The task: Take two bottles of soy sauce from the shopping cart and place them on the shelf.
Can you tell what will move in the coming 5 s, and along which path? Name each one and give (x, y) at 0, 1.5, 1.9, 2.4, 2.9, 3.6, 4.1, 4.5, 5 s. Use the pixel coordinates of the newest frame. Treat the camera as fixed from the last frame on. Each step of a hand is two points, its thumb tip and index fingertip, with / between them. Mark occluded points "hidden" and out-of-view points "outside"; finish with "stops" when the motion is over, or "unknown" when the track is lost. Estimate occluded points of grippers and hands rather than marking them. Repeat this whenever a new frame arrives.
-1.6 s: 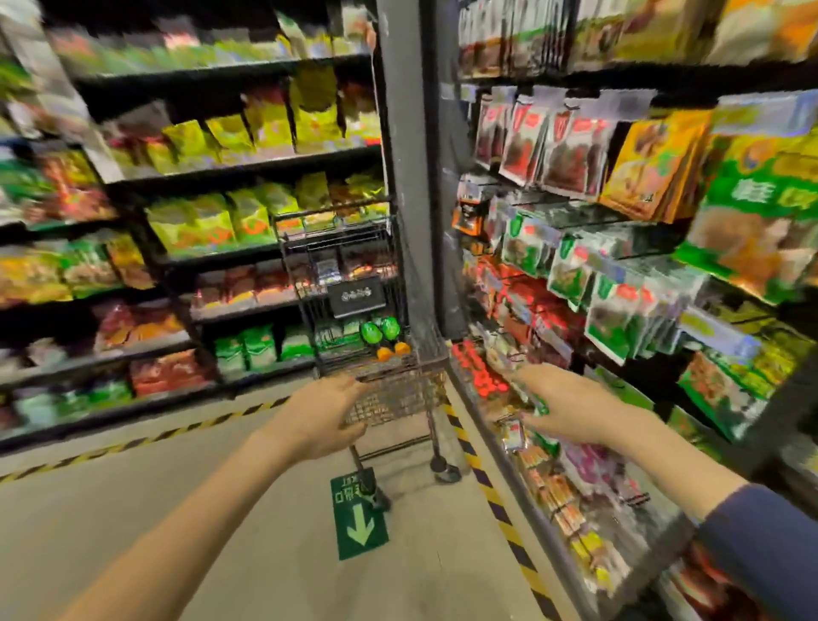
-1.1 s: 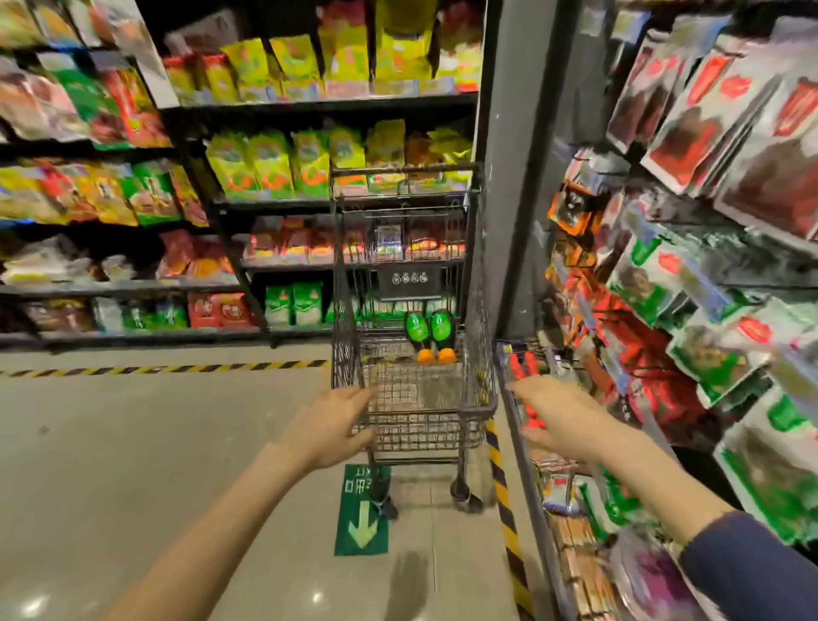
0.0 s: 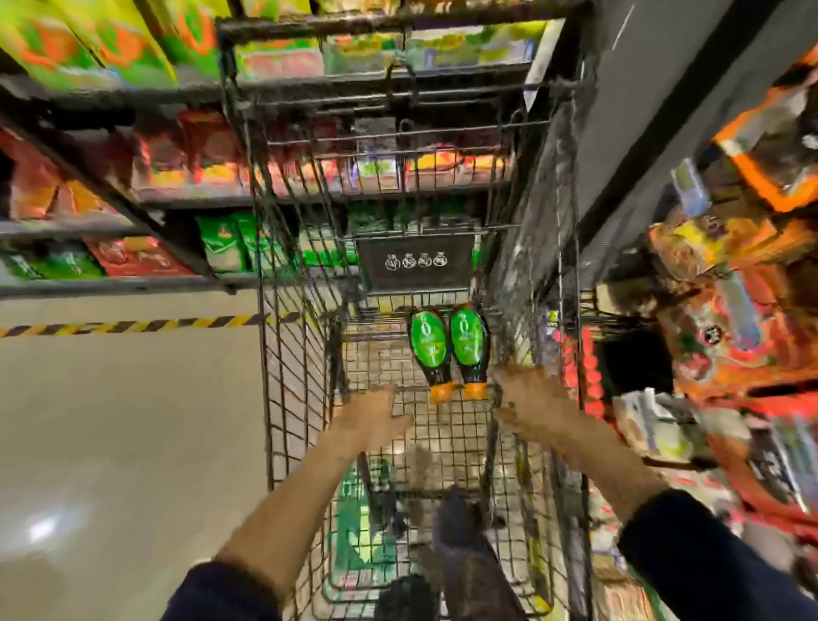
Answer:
green-label sauce bottle with orange cap: (431, 348) (407, 334) (396, 329) (376, 285) (347, 211) hidden hidden hidden hidden
green-label sauce bottle with orange cap: (469, 346) (471, 350) (465, 347) (466, 289) (619, 244) hidden hidden hidden hidden
left hand: (413, 414)/(398, 386) (426, 360)/(411, 352) (415, 352)/(401, 345) (397, 333)/(379, 317) (356, 331)/(334, 274) unknown
right hand: (495, 405)/(489, 378) (462, 379)/(481, 375) (451, 361)/(473, 370) (450, 323)/(457, 318) (508, 338)/(553, 302) unknown

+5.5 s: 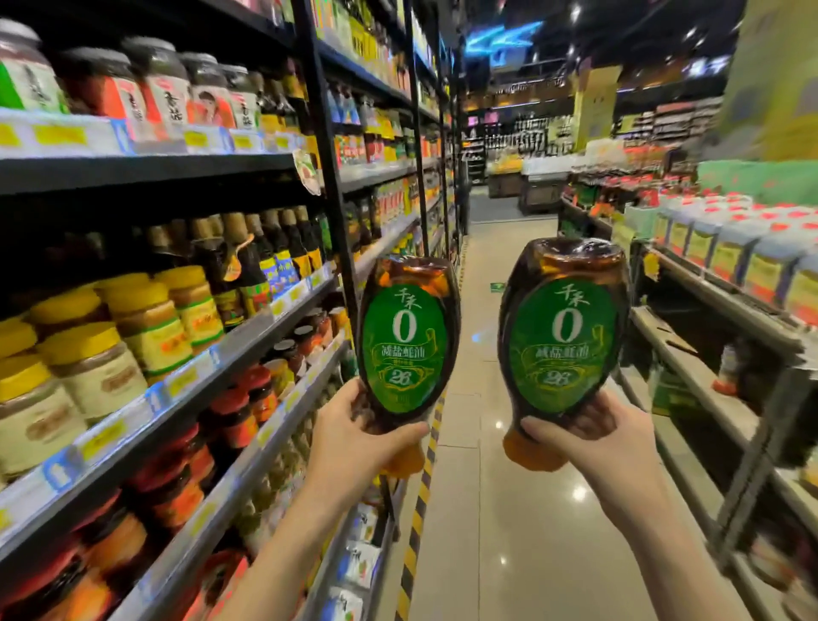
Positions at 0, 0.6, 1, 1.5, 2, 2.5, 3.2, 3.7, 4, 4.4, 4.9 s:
green-label sauce bottle with orange cap: (406, 352) (450, 261) (424, 228) (399, 221) (378, 223) (354, 226) (351, 228) (353, 227) stops
green-label sauce bottle with orange cap: (562, 343) (524, 242) (475, 213) (432, 208) (390, 209) (358, 225) (342, 239) (340, 238) (341, 237) (351, 234) (351, 234)
left hand: (427, 430)/(402, 384) (464, 299)/(447, 276) (437, 256)/(421, 243) (413, 240)/(392, 230) (396, 242)/(376, 234) (374, 248)/(352, 238) (370, 251)/(347, 240) (372, 248)/(349, 238) (373, 248)/(352, 238) (374, 240)/(351, 233) (353, 245)/(336, 237)
right hand: (521, 429)/(546, 384) (504, 290)/(515, 267) (462, 252)/(469, 235) (424, 238)/(426, 226) (390, 232)/(386, 225) (359, 243)/(350, 234) (350, 253)/(335, 249) (347, 254)/(333, 249) (346, 254)/(336, 251) (375, 201)/(356, 199) (361, 216)/(347, 200)

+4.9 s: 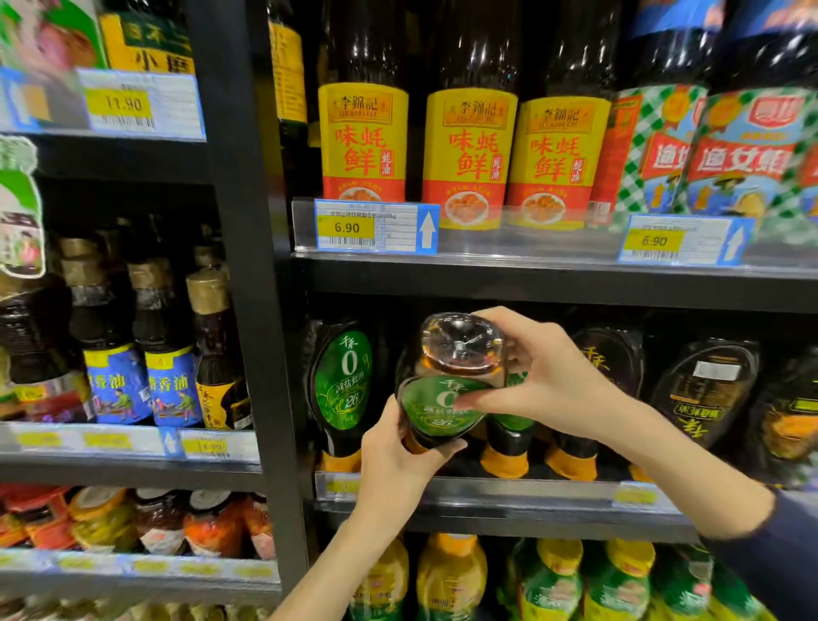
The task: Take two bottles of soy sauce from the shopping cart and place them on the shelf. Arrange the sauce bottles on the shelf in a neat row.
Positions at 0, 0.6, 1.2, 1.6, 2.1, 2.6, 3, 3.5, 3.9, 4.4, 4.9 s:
green-label sauce bottle with orange cap: (511, 420) (511, 420) (511, 420) (524, 389) (517, 389) (515, 387) (519, 385) (520, 390) (520, 390) hidden hidden
left hand: (467, 443)/(433, 391) (458, 442)/(410, 421) (454, 431)/(407, 435) (450, 432)/(380, 379) (458, 426)/(393, 370) (455, 427)/(392, 372) (455, 425)/(392, 369) (451, 464)/(401, 386) outside/(299, 526) outside outside
right hand: (452, 400)/(447, 324) (439, 375)/(435, 292) (436, 359)/(433, 308) (527, 372)/(555, 319) (493, 433)/(576, 368) (490, 432)/(572, 364) (492, 430)/(575, 366) (514, 460)/(551, 389) (387, 592)/(413, 507) outside outside

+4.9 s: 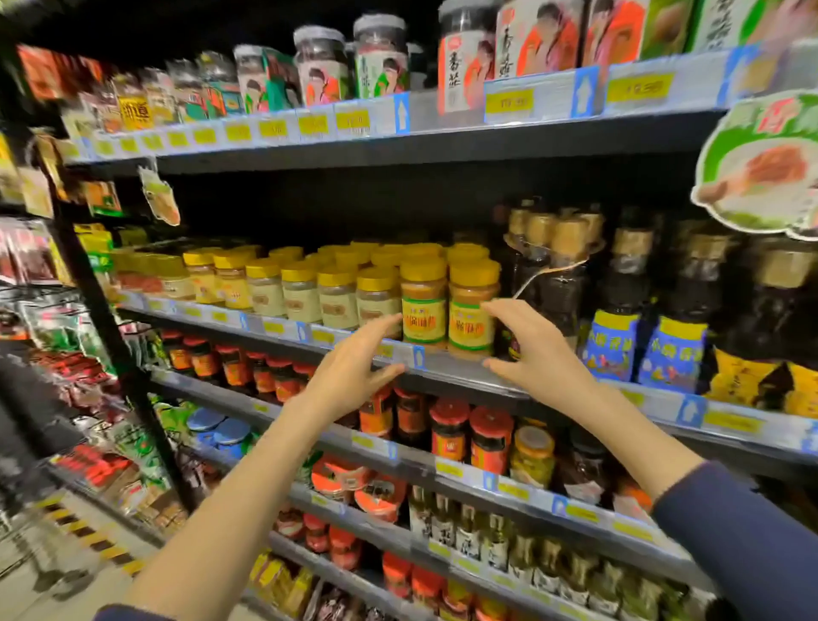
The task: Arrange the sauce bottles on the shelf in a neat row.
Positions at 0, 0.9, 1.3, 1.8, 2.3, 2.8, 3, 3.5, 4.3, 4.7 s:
left hand: (406, 359)/(402, 306) (409, 335)/(415, 258) (413, 332)/(418, 257) (408, 328)/(411, 250) (328, 320)/(327, 252) (324, 321)/(336, 265) (327, 327)/(340, 270) (334, 315)/(345, 261) (251, 313)/(258, 257) (258, 313)/(270, 264)
right hand: (484, 361)/(479, 301) (461, 342)/(475, 262) (461, 338)/(476, 258) (467, 336)/(476, 255) (404, 327)/(406, 263) (384, 338)/(392, 283) (389, 341)/(397, 288) (392, 341)/(401, 284) (305, 319)/(304, 263) (312, 328)/(314, 278)

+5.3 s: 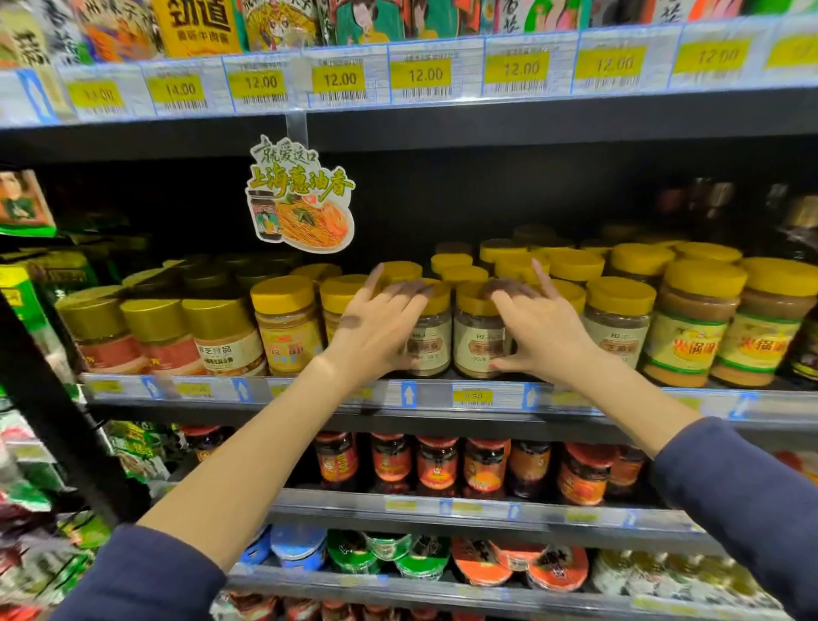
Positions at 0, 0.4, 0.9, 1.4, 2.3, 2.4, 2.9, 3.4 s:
left hand: (408, 369)/(418, 293) (321, 362)/(306, 273) (279, 368)/(277, 291) (296, 353)/(294, 282) (147, 365)/(151, 289) (151, 364)/(160, 287) (173, 364)/(176, 286) (183, 358)/(181, 281)
right hand: (495, 371)/(504, 307) (418, 357)/(414, 280) (368, 377)/(360, 298) (374, 370)/(368, 290) (240, 370)/(220, 292) (247, 377)/(231, 298) (255, 373)/(246, 300) (262, 372)/(255, 300)

